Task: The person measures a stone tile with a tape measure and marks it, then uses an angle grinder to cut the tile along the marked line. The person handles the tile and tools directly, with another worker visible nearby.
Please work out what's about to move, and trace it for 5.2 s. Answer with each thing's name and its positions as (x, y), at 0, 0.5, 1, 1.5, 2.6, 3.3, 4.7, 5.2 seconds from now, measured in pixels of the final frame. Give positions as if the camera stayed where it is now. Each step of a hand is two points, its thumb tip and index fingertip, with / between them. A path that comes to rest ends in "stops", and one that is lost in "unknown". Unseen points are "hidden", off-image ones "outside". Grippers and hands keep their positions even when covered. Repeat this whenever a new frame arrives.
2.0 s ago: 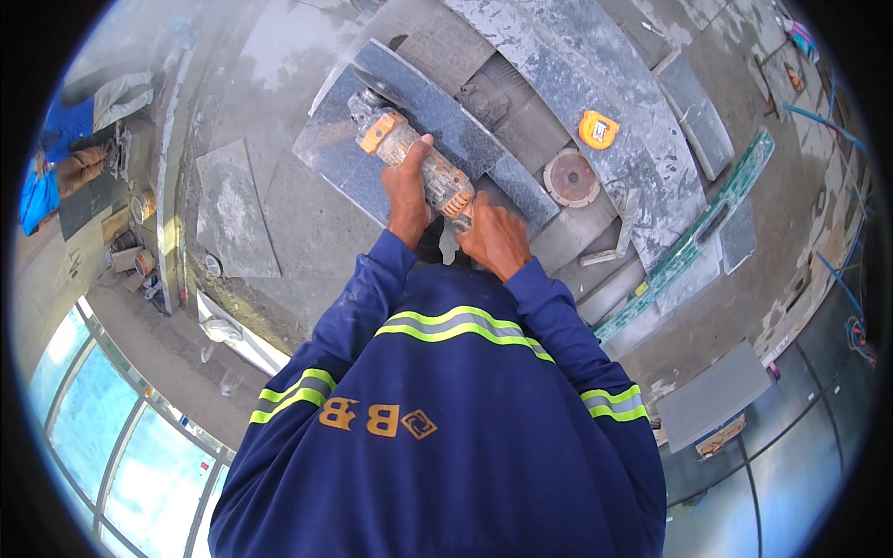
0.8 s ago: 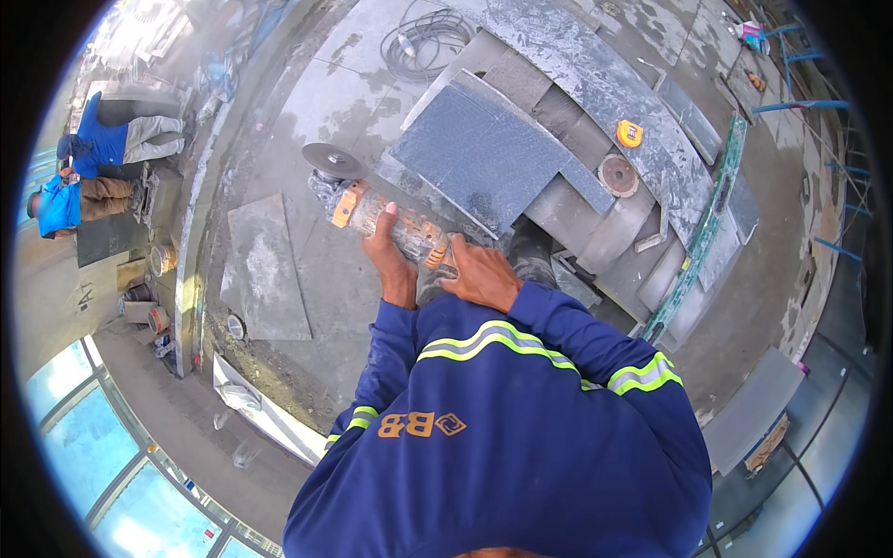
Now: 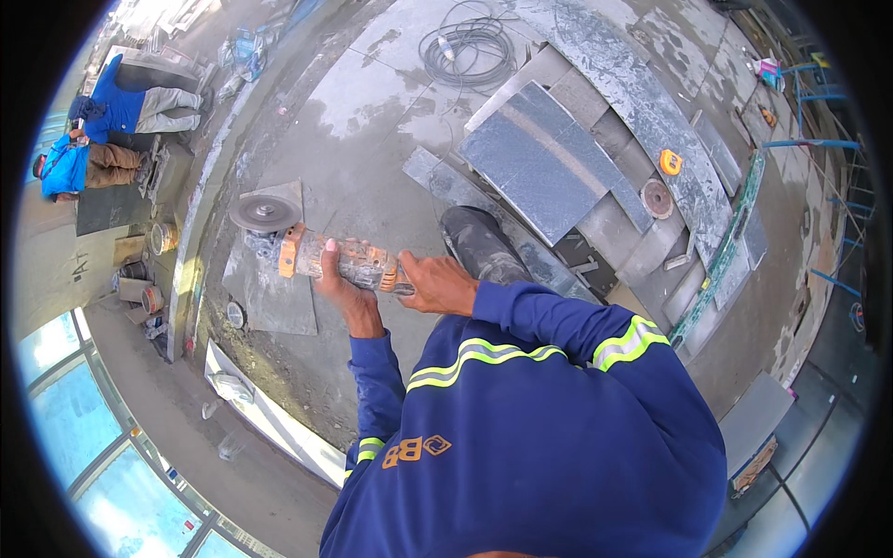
orange angle grinder: (324, 257) (350, 141) (473, 121) (496, 148) stops
left hand: (333, 245)/(332, 238) (368, 134)/(363, 131) (488, 131)/(485, 120) (505, 157)/(505, 156) stops
right hand: (407, 299)/(412, 267) (388, 222)/(411, 197) (429, 190)/(465, 195) (434, 191)/(456, 204) (432, 185)/(450, 198) stops

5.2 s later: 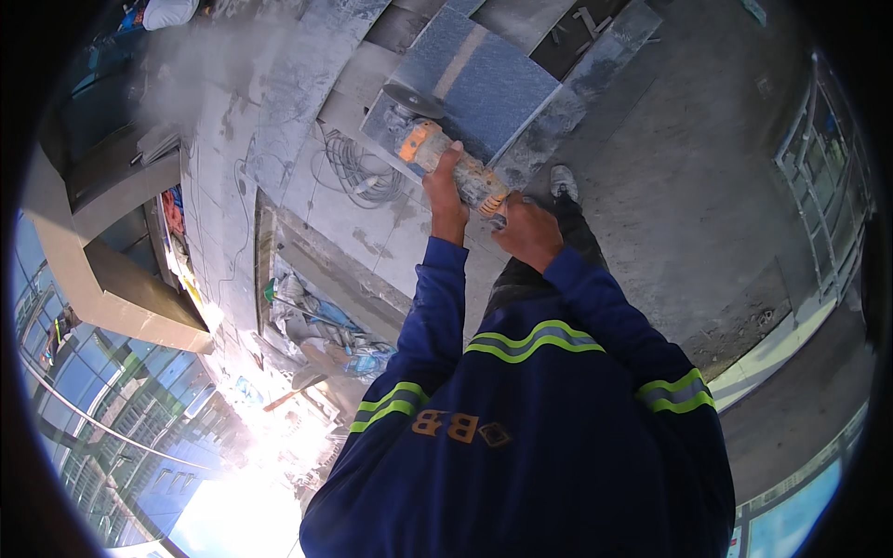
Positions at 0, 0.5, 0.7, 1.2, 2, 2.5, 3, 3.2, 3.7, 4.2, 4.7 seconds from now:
orange angle grinder: (444, 158) (449, 163) (446, 159) (444, 156) (443, 157) (454, 159) (459, 146) (456, 137) (453, 160) stops
left hand: (456, 146)/(453, 144) (461, 150)/(457, 148) (458, 147)/(454, 146) (456, 145)/(453, 143) (456, 143)/(453, 142) (465, 147)/(465, 146) (472, 139)/(478, 147) (463, 126)/(469, 135) (464, 145)/(460, 144) (467, 148)/(466, 145) (464, 143)/(462, 138)
right hand: (498, 229)/(513, 206) (504, 233)/(520, 213) (502, 230)/(518, 210) (498, 227)/(513, 207) (498, 225)/(512, 206) (512, 231)/(525, 210) (512, 216)/(522, 193) (504, 209)/(516, 187) (508, 229)/(521, 207) stops

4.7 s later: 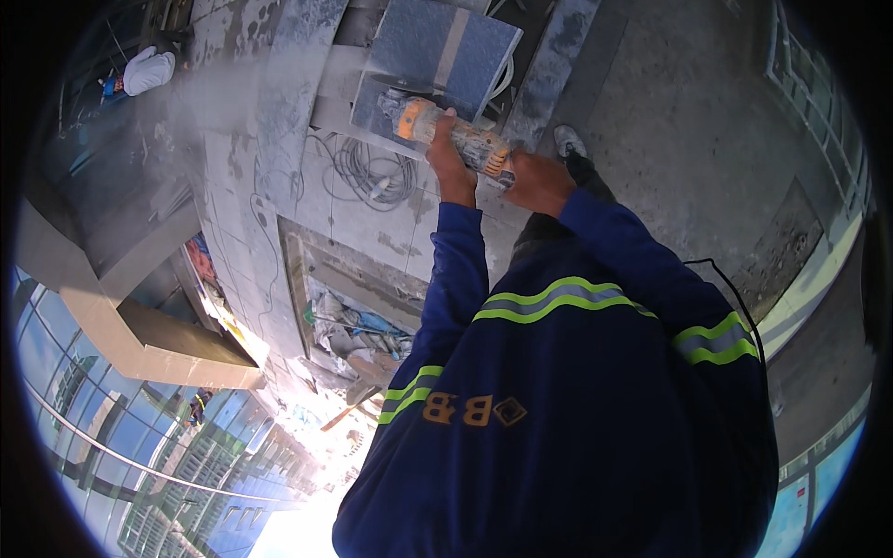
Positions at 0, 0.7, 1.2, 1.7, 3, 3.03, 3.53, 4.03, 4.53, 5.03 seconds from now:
orange angle grinder: (444, 133) (454, 140) (444, 134) (447, 134) (468, 149) (468, 148) (481, 153) (484, 154) (472, 148) (457, 138)
left hand: (449, 114)/(449, 112) (461, 122)/(462, 119) (449, 115)/(449, 113) (456, 116)/(456, 114) (477, 133)/(478, 131) (478, 133)/(478, 130) (488, 138)/(488, 134) (490, 139)/(492, 136) (479, 130)/(481, 128) (464, 120)/(463, 119)
right hand: (514, 187)/(519, 166) (524, 200)/(532, 177) (515, 188)/(521, 168) (518, 193)/(525, 169) (534, 214)/(546, 189) (534, 214)/(546, 189) (544, 218)/(556, 194) (547, 218)/(559, 197) (540, 211)/(550, 187) (529, 198)/(537, 173)

